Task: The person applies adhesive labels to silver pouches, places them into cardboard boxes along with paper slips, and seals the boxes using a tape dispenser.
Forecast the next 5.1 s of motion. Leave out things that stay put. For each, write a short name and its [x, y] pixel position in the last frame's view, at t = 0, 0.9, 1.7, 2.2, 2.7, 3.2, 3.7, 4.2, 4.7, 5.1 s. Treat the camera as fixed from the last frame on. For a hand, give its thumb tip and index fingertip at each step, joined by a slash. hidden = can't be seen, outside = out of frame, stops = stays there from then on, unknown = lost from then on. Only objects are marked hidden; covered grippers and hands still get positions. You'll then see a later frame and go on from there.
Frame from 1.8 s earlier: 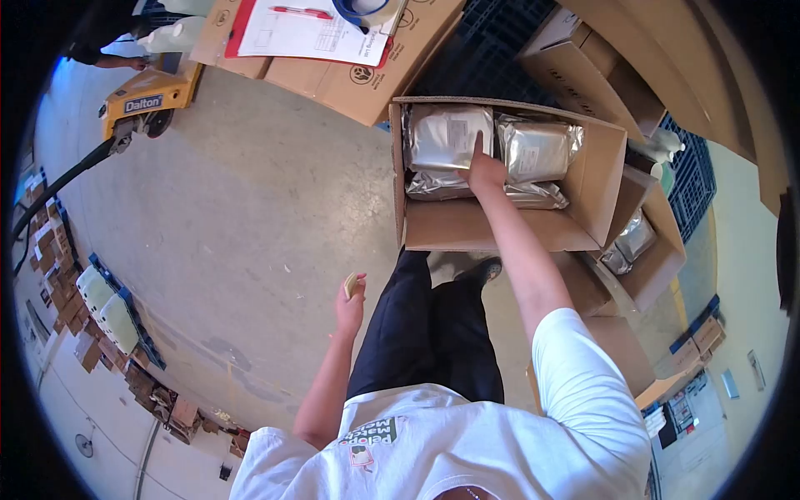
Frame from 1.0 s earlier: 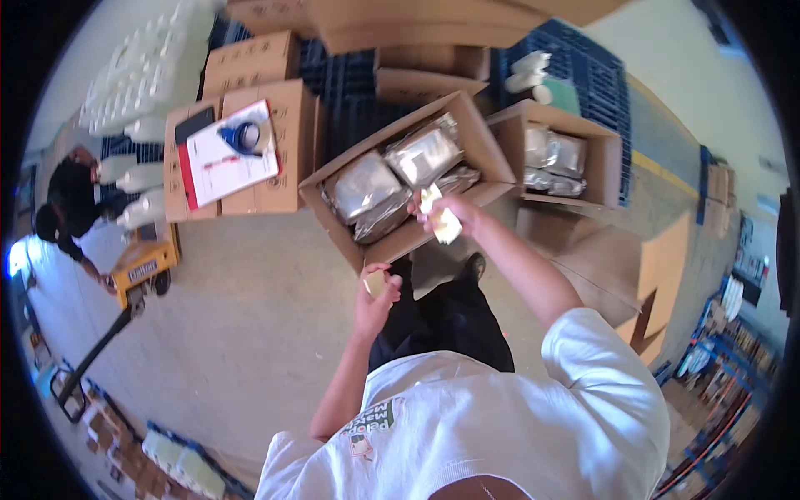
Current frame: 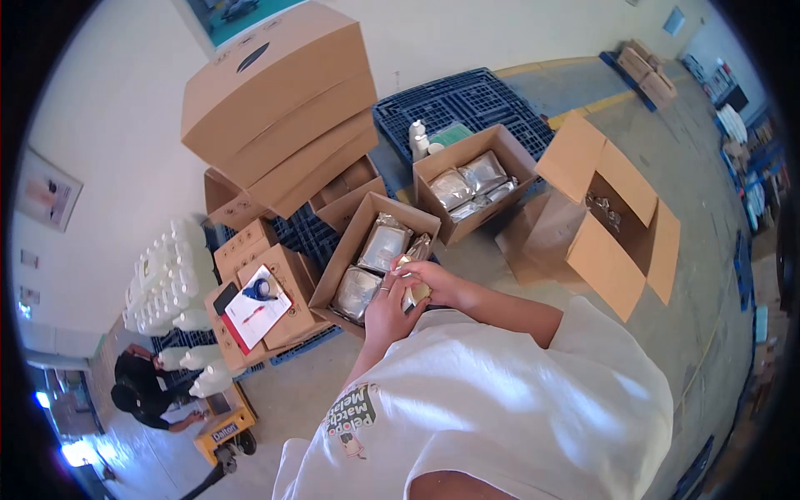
cardboard box packed with silver pouches: [374, 262] [376, 268] [397, 273] [397, 273] [397, 268] [398, 280] [400, 285] [402, 285] [394, 283] [394, 281]
blue tape dispenser: [260, 290] [260, 290] [260, 290] [250, 295] [265, 273] [431, 181] [403, 231] [391, 244] [340, 226] [345, 241]
stack of yellow-backed labels: [415, 294] [352, 342] [275, 343] [248, 334] [248, 334] [248, 334] [248, 334] hidden hidden hidden
bunch of yellow backing papers: [415, 241] [425, 222] [306, 301] [264, 317] stops
left hand: [427, 303]/[413, 283] [355, 331]/[351, 328] [272, 346]/[265, 350] [259, 344]/[245, 347] [368, 330]/[357, 336] [359, 333]/[351, 338] [384, 292]/[361, 299] [407, 305]/[388, 295] [379, 290]/[363, 325] [378, 291]/[363, 325]
right hand: [398, 270]/[395, 269] [418, 231]/[423, 226] [297, 301]/[293, 297] [254, 308]/[250, 299] [269, 286]/[271, 278] [423, 196]/[429, 191] [399, 241]/[401, 235] [392, 246]/[391, 242] [346, 238]/[341, 233] [352, 247]/[347, 245]

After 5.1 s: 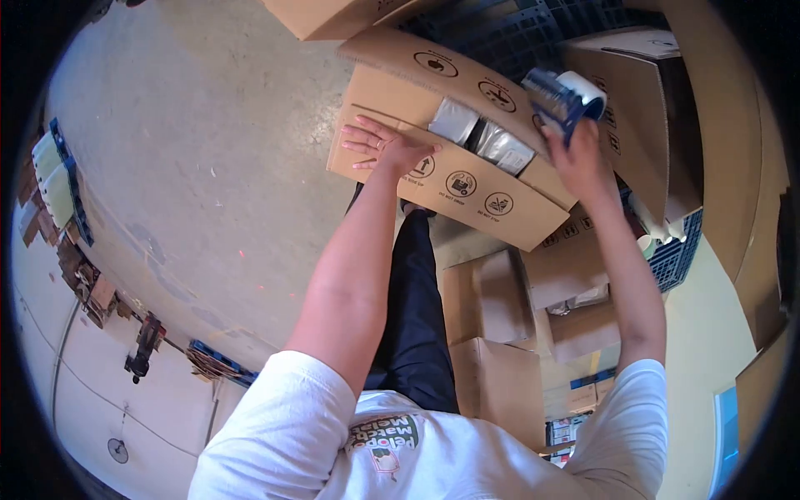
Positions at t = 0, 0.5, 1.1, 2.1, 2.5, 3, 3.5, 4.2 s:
cardboard box packed with silver pouches: [460, 137] [464, 142] [460, 141] [447, 134] [463, 136] [467, 148] [459, 146] [445, 123]
blue tape dispenser: [565, 102] [503, 147] [490, 179] [421, 139] [414, 133] [554, 214] [618, 266] [586, 201]
left hand: [436, 146]/[356, 121] [438, 138]/[355, 121] [437, 135]/[354, 124] [290, 89]/[298, 92] [346, 89]/[352, 98] [492, 176]/[483, 131] [551, 231]/[577, 203] [534, 196]/[545, 180]
right hand: [551, 133]/[557, 115] [505, 168]/[508, 150] [481, 194]/[494, 184] [399, 150]/[439, 148] [397, 144]/[435, 145] [547, 228]/[565, 232] [611, 271]/[628, 271] [573, 199]/[572, 203]

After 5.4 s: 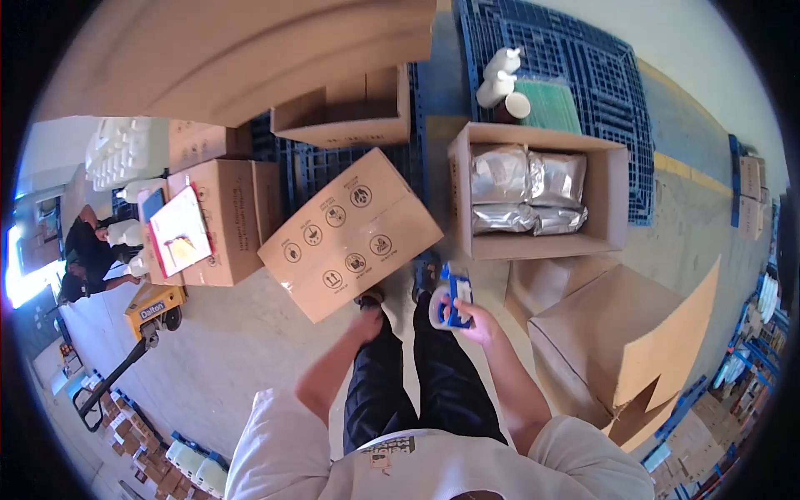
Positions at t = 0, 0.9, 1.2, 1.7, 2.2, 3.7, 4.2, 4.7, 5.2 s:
blue tape dispenser: [451, 302] [622, 69] hidden [707, 176] [502, 261] [177, 286] [185, 246] stops
cardboard box with leaf logo: [212, 44] [212, 44] [212, 44] [274, 45] [343, 209] [315, 232] stops
left hand: [380, 318]/[379, 317] [162, 286]/[169, 275] unknown
right hand: [460, 300]/[451, 299] [592, 67]/[570, 56] unknown

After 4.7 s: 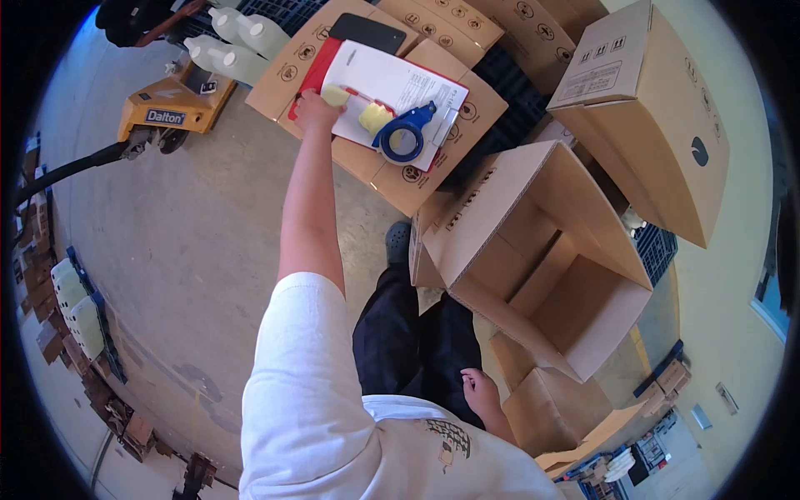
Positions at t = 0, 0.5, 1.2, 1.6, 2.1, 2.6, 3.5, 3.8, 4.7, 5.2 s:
stack of yellow-backed labels: [334, 96] [292, 121] [584, 460] [593, 481] [597, 490] [596, 485] [579, 493] [579, 490] [598, 473] [597, 464]
white printed label: hidden hidden hidden hidden hidden hidden hidden [564, 492] [585, 463] [586, 452]
left hand: [343, 108]/[311, 96] [303, 131]/[283, 129] [573, 451]/[577, 438] [584, 472]/[583, 465] [592, 479]/[592, 475] [587, 476]/[587, 474] [565, 490]/[565, 486] [568, 487]/[565, 483] [591, 466]/[593, 457] [591, 456]/[591, 448]
right hand: [466, 377]/[465, 371] [458, 375]/[456, 368] [587, 456]/[588, 450] [585, 476]/[586, 473] [590, 486]/[591, 484] [583, 483]/[584, 483] [561, 495]/[561, 495] [559, 493]/[560, 493] [547, 434]/[542, 432] [533, 419]/[528, 420]

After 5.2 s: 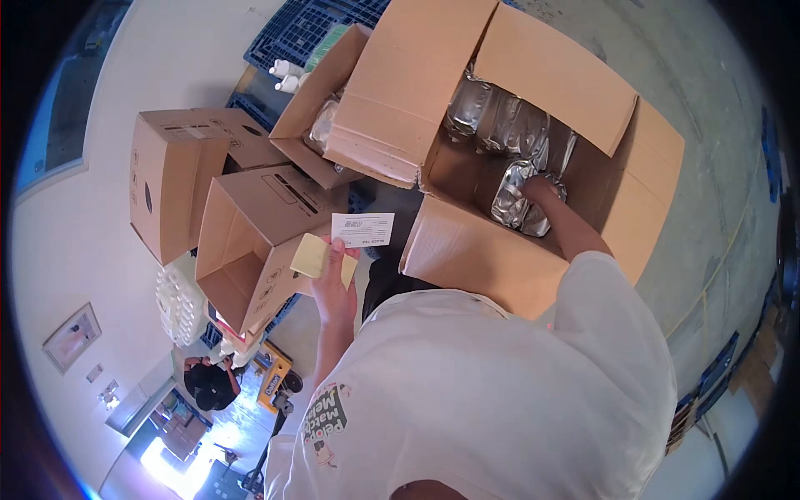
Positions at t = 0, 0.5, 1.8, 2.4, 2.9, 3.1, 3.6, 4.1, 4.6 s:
stack of yellow-backed labels: [311, 256] [313, 263] [287, 249] [314, 207] hidden hidden hidden [215, 333] [272, 347]
silver foil pouch: [512, 194] [514, 196] [513, 191] [456, 237] [460, 234] [457, 235] [438, 237] [239, 255] [253, 293]
white printed label: [362, 230] [366, 238] [338, 232] [368, 238] [485, 223] [457, 222] [472, 220] [315, 269] [260, 287]
left hand: [335, 243]/[331, 236] [339, 251]/[335, 246] [311, 241]/[305, 224] [336, 217]/[330, 186] [481, 244]/[493, 216] [468, 223]/[456, 183] [400, 273]/[380, 222] [215, 323]/[211, 323] [271, 337]/[270, 338]
right hand: [515, 188]/[529, 188] [522, 180]/[538, 185] [543, 185]/[545, 199] [464, 304]/[466, 297] [458, 305]/[460, 299] [459, 310]/[457, 301] [515, 217]/[513, 195] [235, 236]/[245, 207] [243, 279]/[245, 270]

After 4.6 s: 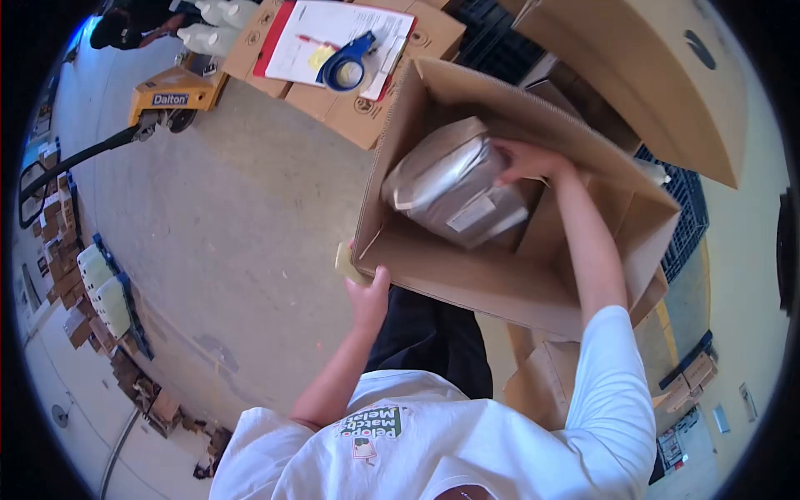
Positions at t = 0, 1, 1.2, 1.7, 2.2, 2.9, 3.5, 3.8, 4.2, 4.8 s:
stack of yellow-backed labels: [349, 262] [356, 269] [356, 266] [337, 269] [559, 435] [589, 494] [592, 497] [585, 498] [576, 499] [581, 489]
cardboard box with leaf logo: [506, 200] [508, 201] [508, 196] [516, 187] stops
white printed label: [472, 211] [463, 182] [462, 182] [450, 194] hidden hidden hidden hidden hidden hidden
yellow backing sheet: hidden hidden hidden hidden [588, 445] [581, 485] outside outside outside outside
left hand: [383, 268]/[362, 243] [384, 279]/[370, 249] [387, 272]/[372, 243] [353, 262]/[342, 242] [572, 441]/[579, 418] [591, 497]/[594, 488] [588, 498]/[590, 493] [578, 499]/[579, 495] outside/[564, 499] [572, 494]/[574, 488]
right hand: [500, 188]/[484, 145] [443, 158]/[456, 136] [495, 155]/[515, 144] [482, 199]/[491, 200] [625, 424]/[598, 412] outside outside outside outside [566, 493]/[567, 493]

